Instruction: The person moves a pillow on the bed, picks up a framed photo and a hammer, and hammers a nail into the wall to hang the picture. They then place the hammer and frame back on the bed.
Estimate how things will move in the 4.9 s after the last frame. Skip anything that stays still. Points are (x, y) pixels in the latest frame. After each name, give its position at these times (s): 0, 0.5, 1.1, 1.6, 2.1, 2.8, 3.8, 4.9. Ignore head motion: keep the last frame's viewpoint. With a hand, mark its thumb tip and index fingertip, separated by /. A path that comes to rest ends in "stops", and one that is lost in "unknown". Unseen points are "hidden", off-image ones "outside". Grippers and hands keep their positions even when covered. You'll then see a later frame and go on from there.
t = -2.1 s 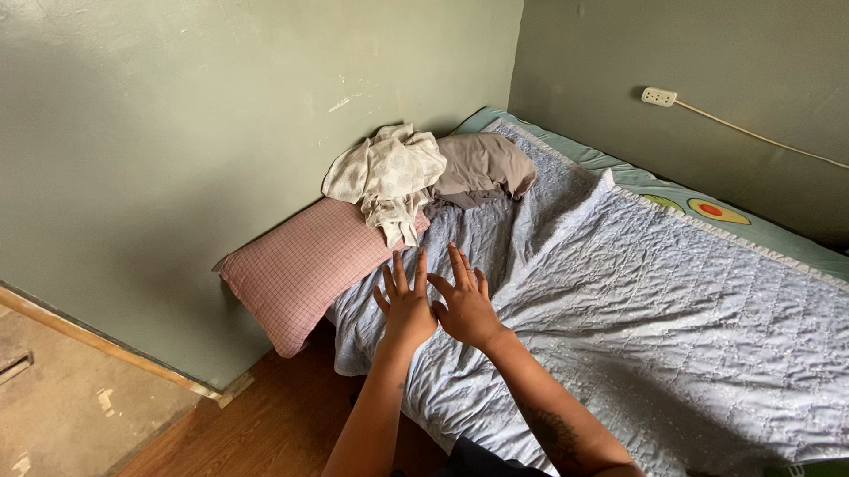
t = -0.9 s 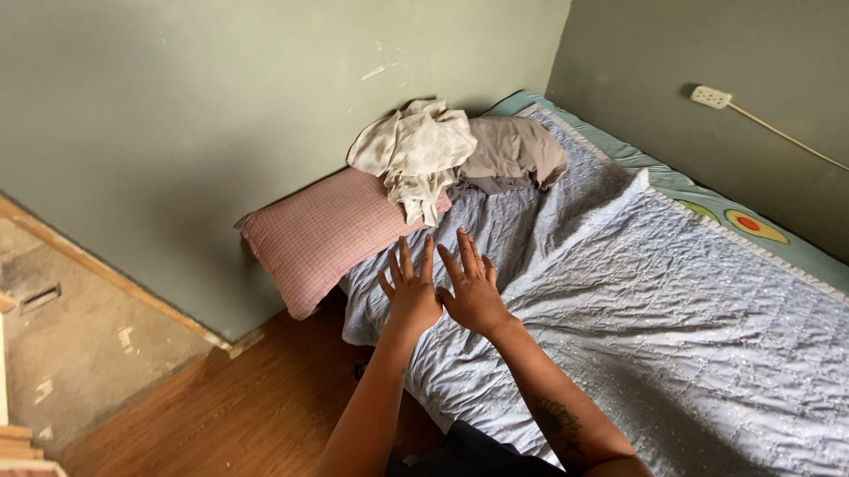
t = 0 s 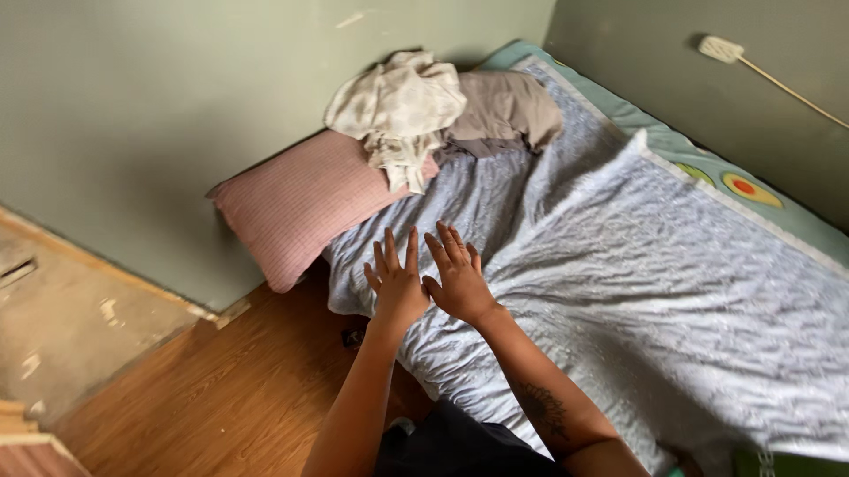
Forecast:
pink checked pillow: (308, 201) (308, 201) (308, 201) (308, 201) (308, 201) (308, 201) (227, 197) (31, 78)
teal-handled claw hammer: hidden outside outside outside (617, 451) (347, 319) (249, 201) (257, 208)
left hand: (424, 283)/(414, 230) (505, 343)/(516, 293) (554, 405)/(558, 361) (525, 387)/(519, 348) (475, 365)/(462, 332) (333, 321)/(320, 298) (257, 264)/(238, 273) (117, 155)/(135, 127)
right hand: (427, 282)/(429, 235) (509, 337)/(535, 301) (601, 444)/(626, 445) outside (571, 449)/(574, 456) (392, 354)/(400, 362) (307, 279)/(312, 283) (340, 292)/(344, 297)

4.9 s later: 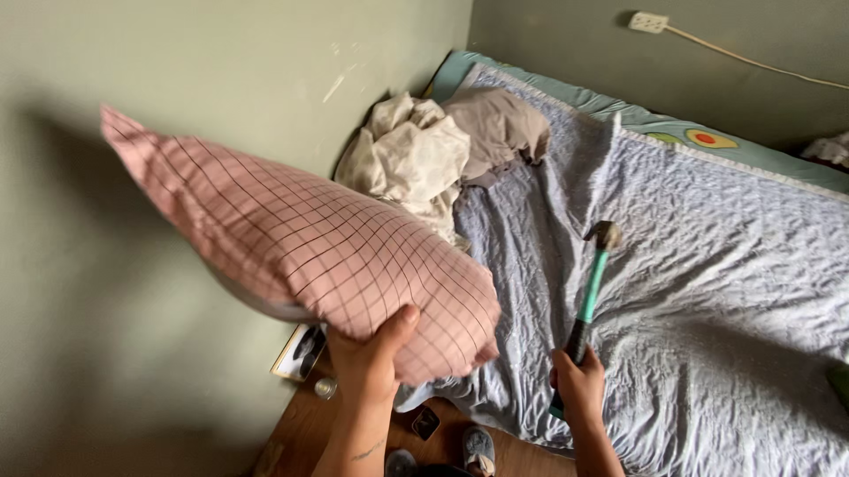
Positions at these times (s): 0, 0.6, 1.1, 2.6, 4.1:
pink checked pillow: (325, 252) (451, 45) (456, 86) stops
teal-handled claw hammer: (588, 305) (653, 336) (562, 312) (394, 346) (383, 343)
wood-framed black-and-white portrait: (300, 352) (300, 352) (300, 352) (299, 345) (247, 358)
left hand: (409, 309)/(371, 261) (444, 68)/(427, 67) (423, 245)/(417, 238) (330, 355)/(321, 352) (254, 384)/(252, 368)
right hand: (553, 349)/(560, 353) (610, 388)/(619, 391) (541, 361)/(547, 364) (406, 375)/(412, 368) (396, 377)/(406, 374)

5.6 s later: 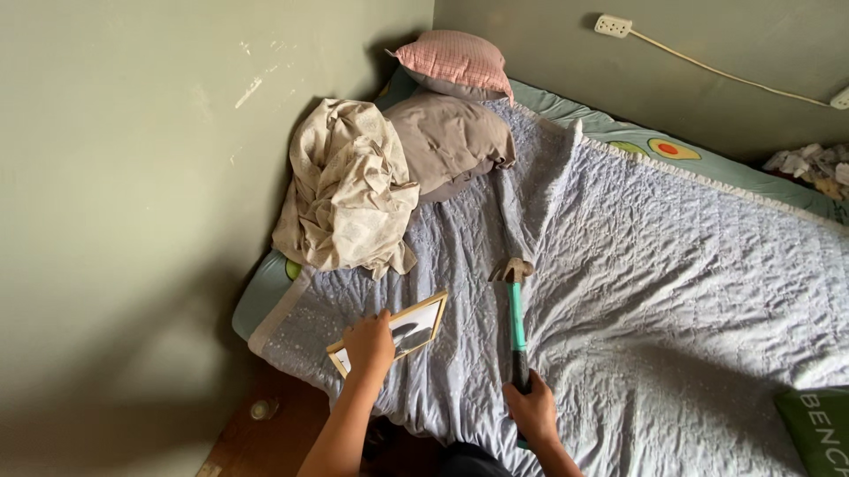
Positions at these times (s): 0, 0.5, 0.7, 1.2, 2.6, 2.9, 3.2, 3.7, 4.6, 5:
teal-handled claw hammer: (517, 335) (494, 334) (502, 338) (523, 346) (553, 88) (562, 56) (570, 17) outside outside outside
wood-framed black-and-white portrait: (394, 334) (407, 320) (412, 314) (425, 306) (438, 82) (436, 71) (430, 73) (437, 27) (402, 21) (399, 38)
left hand: (382, 329)/(384, 321) (402, 318)/(400, 312) (406, 314)/(404, 307) (420, 307)/(416, 305) (422, 54)/(413, 59) (422, 40)/(416, 46) (416, 39)/(406, 45) outside/(417, 1) outside/(382, 5) (371, 38)/(355, 49)
right hand: (507, 385)/(512, 387) (484, 379)/(489, 381) (491, 385)/(495, 387) (515, 394)/(520, 396) (547, 124)/(551, 127) (559, 87)/(561, 94) (569, 45)/(571, 52) outside outside outside

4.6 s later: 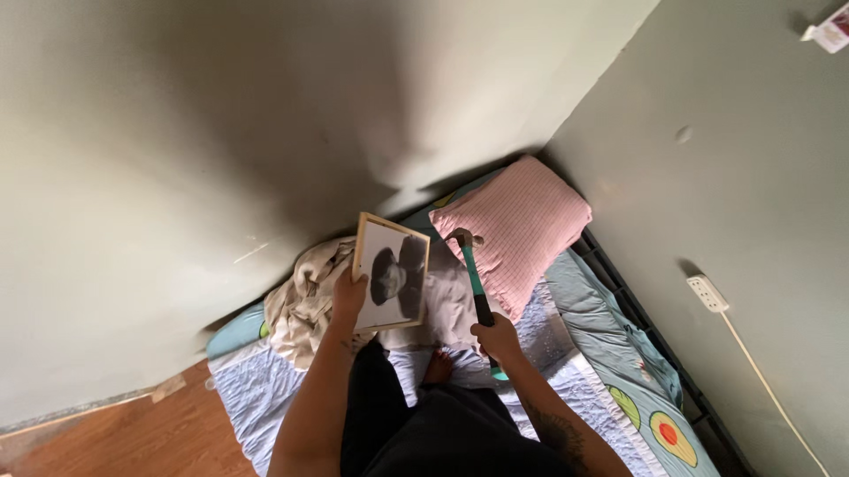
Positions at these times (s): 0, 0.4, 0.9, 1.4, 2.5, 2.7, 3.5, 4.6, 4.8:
teal-handled claw hammer: (478, 289) (475, 287) (462, 251) (460, 200) (447, 172) (415, 172) (350, 34) (333, 54) (338, 63)
wood-framed black-and-white portrait: (391, 276) (394, 267) (388, 297) stops
left hand: (366, 277)/(361, 276) (336, 293)/(325, 286) (355, 226)/(355, 221) (287, 38)/(290, 30) outside (370, 141)/(373, 90) (377, 57)/(367, 29) (356, 61)/(358, 42) (361, 72)/(363, 52)
right hand: (473, 332)/(478, 332) (472, 326)/(477, 328) (454, 293)/(460, 293) (434, 252)/(439, 249) (431, 247)/(437, 217) (426, 240)/(418, 212) (386, 65)/outside (399, 52)/(359, 80) (382, 170)/(414, 203)

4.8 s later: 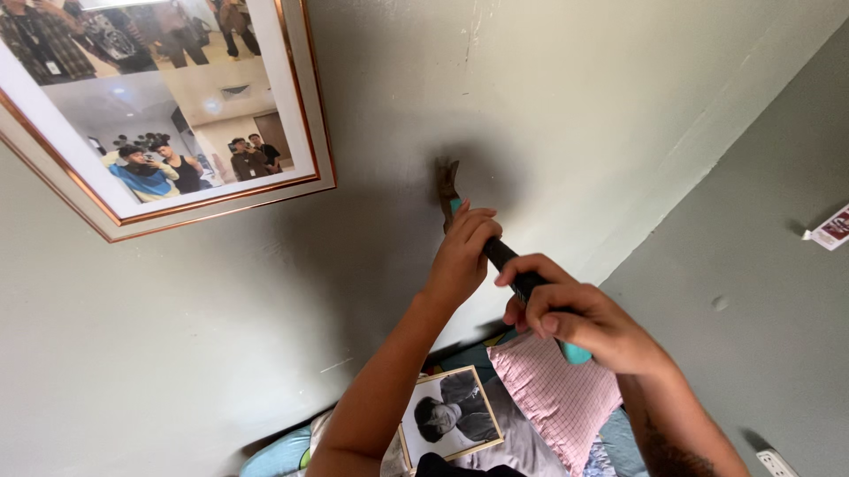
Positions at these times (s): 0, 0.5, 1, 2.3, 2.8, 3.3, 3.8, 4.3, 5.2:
teal-handled claw hammer: (494, 246) (491, 290) (500, 324) (539, 358) (560, 296) (545, 219) (524, 197) (508, 191) (502, 193)
small metal nail: (446, 184) (453, 212) (459, 235) hidden hidden (467, 73) (470, 73) (466, 71) (461, 76)
left hand: (488, 242)/(496, 234) (488, 274)/(497, 275) (500, 327)/(514, 311) (426, 257)/(423, 257) (454, 108)/(451, 104) (464, 75)/(466, 69) (457, 81)/(469, 68) (461, 75)/(465, 66) (454, 80)/(463, 67)
right hand: (547, 323)/(555, 343) (531, 383)/(511, 359) (517, 383)/(498, 355) (544, 448)/(531, 399) (549, 355)/(542, 340) (527, 281)/(520, 270) (511, 258)/(502, 246) (496, 251)/(488, 235) (489, 247)/(480, 235)

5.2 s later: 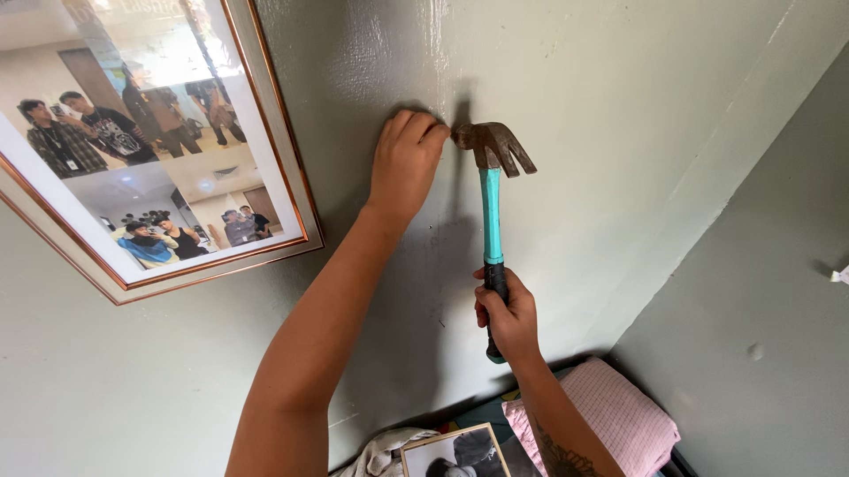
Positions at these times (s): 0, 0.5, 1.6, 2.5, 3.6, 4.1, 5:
teal-handled claw hammer: (492, 238) (489, 239) (492, 239) (489, 239) (496, 242) (507, 247) (507, 271)
small metal nail: (450, 134) (449, 132) (448, 133) (447, 132) (443, 132) (446, 135) (419, 123)
left hand: (437, 141)/(444, 130) (437, 134)/(441, 127) (435, 142)/(442, 126) (437, 137)/(439, 126) (433, 138)/(438, 127) (436, 142)/(440, 132) (407, 132)/(409, 121)
right hand: (482, 290)/(474, 279) (481, 290)/(473, 278) (482, 291)/(475, 277) (476, 287)/(470, 273) (479, 285)/(472, 274) (489, 294)/(481, 281) (498, 327)/(490, 311)

